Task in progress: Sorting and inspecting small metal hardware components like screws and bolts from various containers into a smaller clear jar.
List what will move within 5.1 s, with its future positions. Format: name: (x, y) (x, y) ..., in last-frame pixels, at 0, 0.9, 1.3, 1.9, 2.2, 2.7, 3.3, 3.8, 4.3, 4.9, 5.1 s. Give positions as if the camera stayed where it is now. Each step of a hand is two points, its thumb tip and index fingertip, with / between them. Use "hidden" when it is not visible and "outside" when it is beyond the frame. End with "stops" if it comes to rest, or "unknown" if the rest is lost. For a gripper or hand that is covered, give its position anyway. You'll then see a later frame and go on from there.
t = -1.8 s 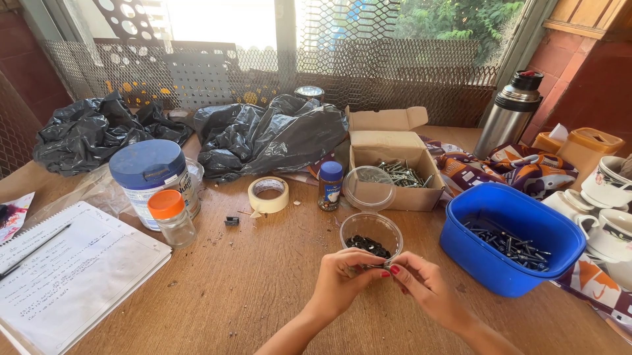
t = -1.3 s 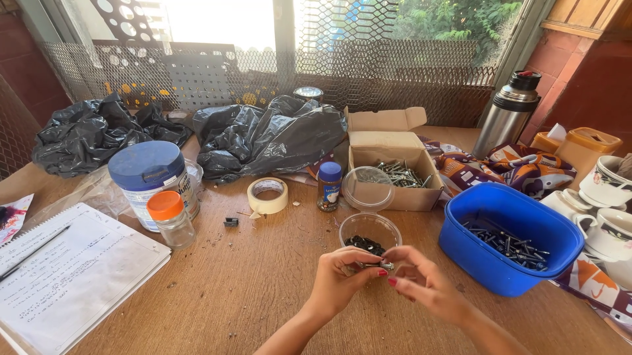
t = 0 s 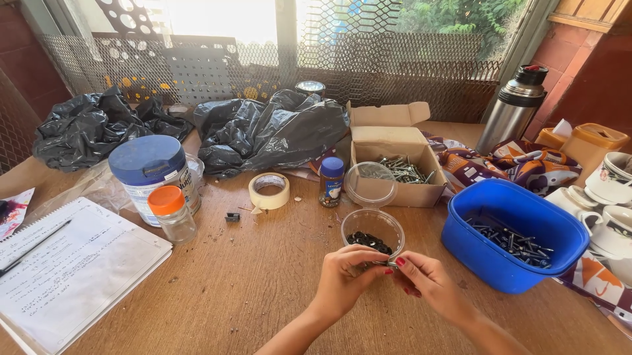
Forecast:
right hand: (398, 262)/(391, 279) (400, 260)/(395, 278) (399, 270)/(395, 260) (399, 258)/(403, 284) (394, 268)/(393, 261) (405, 257)/(389, 277) (402, 268)/(399, 267) (400, 256)/(401, 279) (400, 268)/(400, 267) (390, 274)/(388, 262) (393, 261)/(387, 279)

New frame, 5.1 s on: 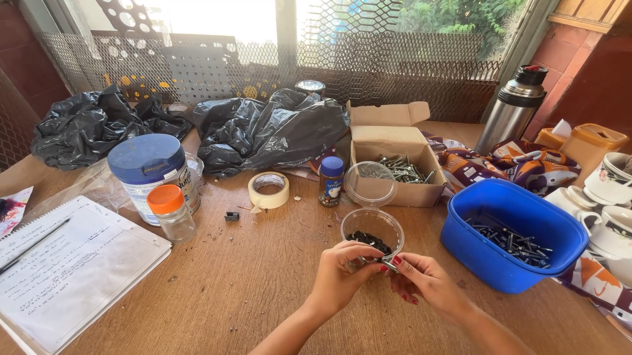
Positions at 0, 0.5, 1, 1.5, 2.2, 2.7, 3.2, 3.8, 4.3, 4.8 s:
silver hex-head screw: (390, 265) (403, 246) (404, 234) hidden hidden hidden hidden hidden hidden hidden
black rubber washer: (380, 260) (363, 242) hidden hidden hidden hidden hidden hidden hidden hidden
silver hex-head screw: hidden hidden hidden hidden hidden hidden (474, 198) (382, 249) (388, 252) (390, 257)
left hand: (385, 266)/(384, 257) (367, 250)/(366, 237) (350, 241)/(345, 208) (364, 252)/(361, 222) (366, 256)/(365, 232) (366, 255)/(366, 236) (366, 255)/(365, 233) (372, 255)/(371, 250) (373, 254)/(376, 256) (379, 259)/(382, 260)
right hand: (394, 261)/(388, 278) (405, 253)/(409, 248) (412, 245)/(414, 239) (410, 169)/(420, 169) (502, 248)/(489, 225) (492, 245)/(481, 239) (485, 205)/(477, 200) (401, 256)/(388, 247) (403, 258)/(394, 237) (402, 260)/(396, 263)

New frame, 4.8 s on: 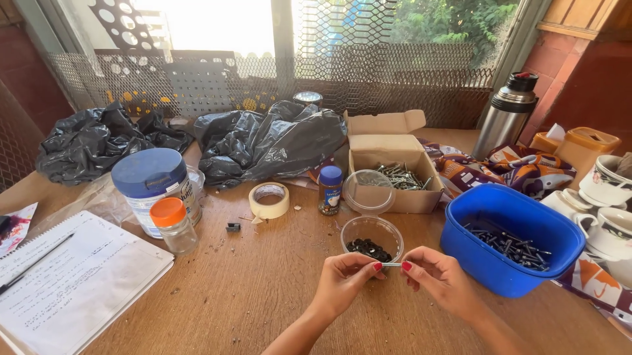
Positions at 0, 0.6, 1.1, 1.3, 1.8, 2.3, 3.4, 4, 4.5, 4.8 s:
silver hex-head screw: (391, 264) (393, 264) (392, 263) (393, 264) (395, 266) (394, 265) (394, 266) (404, 280) (392, 269) (393, 275)
black rubber washer: (402, 261) (405, 263) (403, 262) (405, 262) hidden hidden (406, 266) (416, 282) (401, 270) (400, 269)
left hand: (380, 266)/(383, 267) (377, 265)/(379, 267) (376, 263)/(379, 265) (378, 266)/(382, 268) (382, 267)/(385, 270) (381, 267)/(384, 270) (376, 264)/(381, 268) (393, 280)/(392, 280) (374, 264)/(377, 271) (384, 275)/(385, 277)
right hand: (403, 268)/(397, 270) (401, 270)/(396, 263) (402, 272)/(400, 260) (403, 269)/(400, 263) (406, 262)/(401, 271) (403, 268)/(400, 264) (398, 273)/(397, 265) (399, 264)/(427, 297) (398, 277)/(392, 266) (401, 274)/(405, 293)

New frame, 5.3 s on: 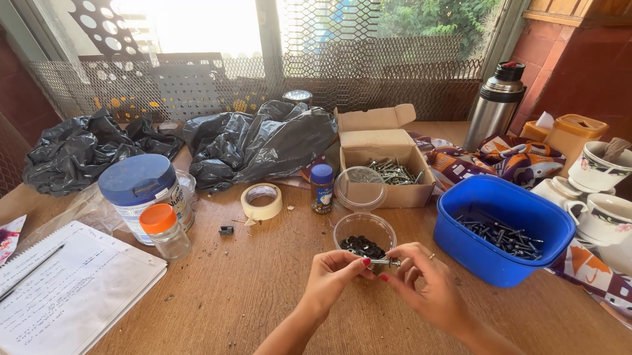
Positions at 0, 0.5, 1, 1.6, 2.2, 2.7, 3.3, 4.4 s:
silver hex-head screw: (383, 261) (387, 270) (386, 265) (384, 268) (389, 272) (389, 264) (378, 274) (380, 275)
black rubber washer: (393, 262) (394, 264) (395, 266) hidden hidden (395, 266) (383, 273) hidden
left hand: (368, 260)/(371, 266) (376, 271)/(377, 272) (372, 264)/(373, 270) (376, 268)/(378, 271) (380, 273)/(381, 275) (378, 265)/(379, 261) (385, 281)/(384, 269) (381, 280)/(385, 271)
right hand: (384, 278)/(385, 262) (394, 267)/(398, 284) (389, 275)/(387, 265) (393, 266)/(391, 287) (396, 265)/(405, 290) (399, 256)/(398, 275) (391, 264)/(396, 288) (389, 267)/(390, 285)

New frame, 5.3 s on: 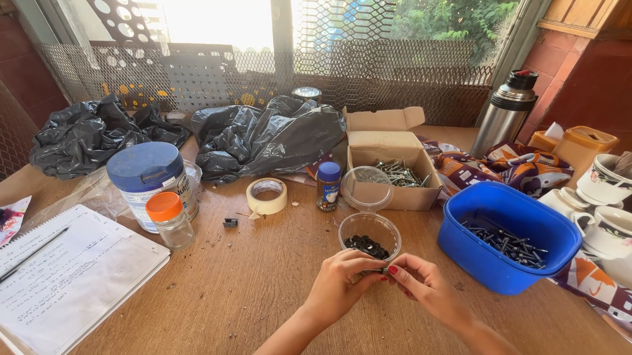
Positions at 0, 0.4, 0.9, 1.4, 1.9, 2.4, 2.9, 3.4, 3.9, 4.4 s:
right hand: (389, 270)/(385, 279) (394, 266)/(393, 286) (390, 277)/(385, 268) (391, 270)/(385, 273) (401, 261)/(393, 288) (392, 273)/(388, 267) (401, 259)/(397, 301) (396, 274)/(387, 263) (406, 259)/(391, 280) (396, 273)/(387, 266)

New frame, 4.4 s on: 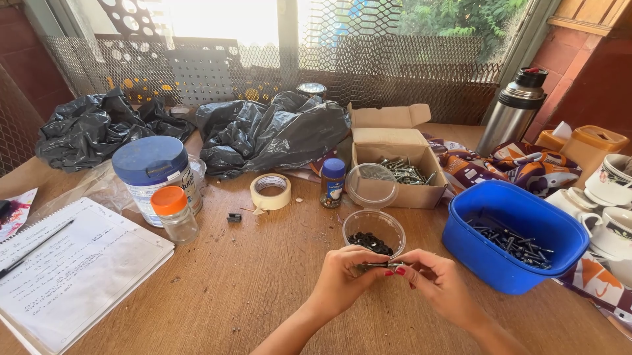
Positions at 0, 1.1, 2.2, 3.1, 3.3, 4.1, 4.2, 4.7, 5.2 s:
right hand: (399, 270)/(391, 263) (401, 272)/(393, 262) (400, 266)/(393, 265) (402, 257)/(400, 280) (398, 265)/(393, 270) (404, 256)/(409, 279) (403, 258)/(397, 271) (401, 266)/(398, 261) (402, 257)/(407, 285)

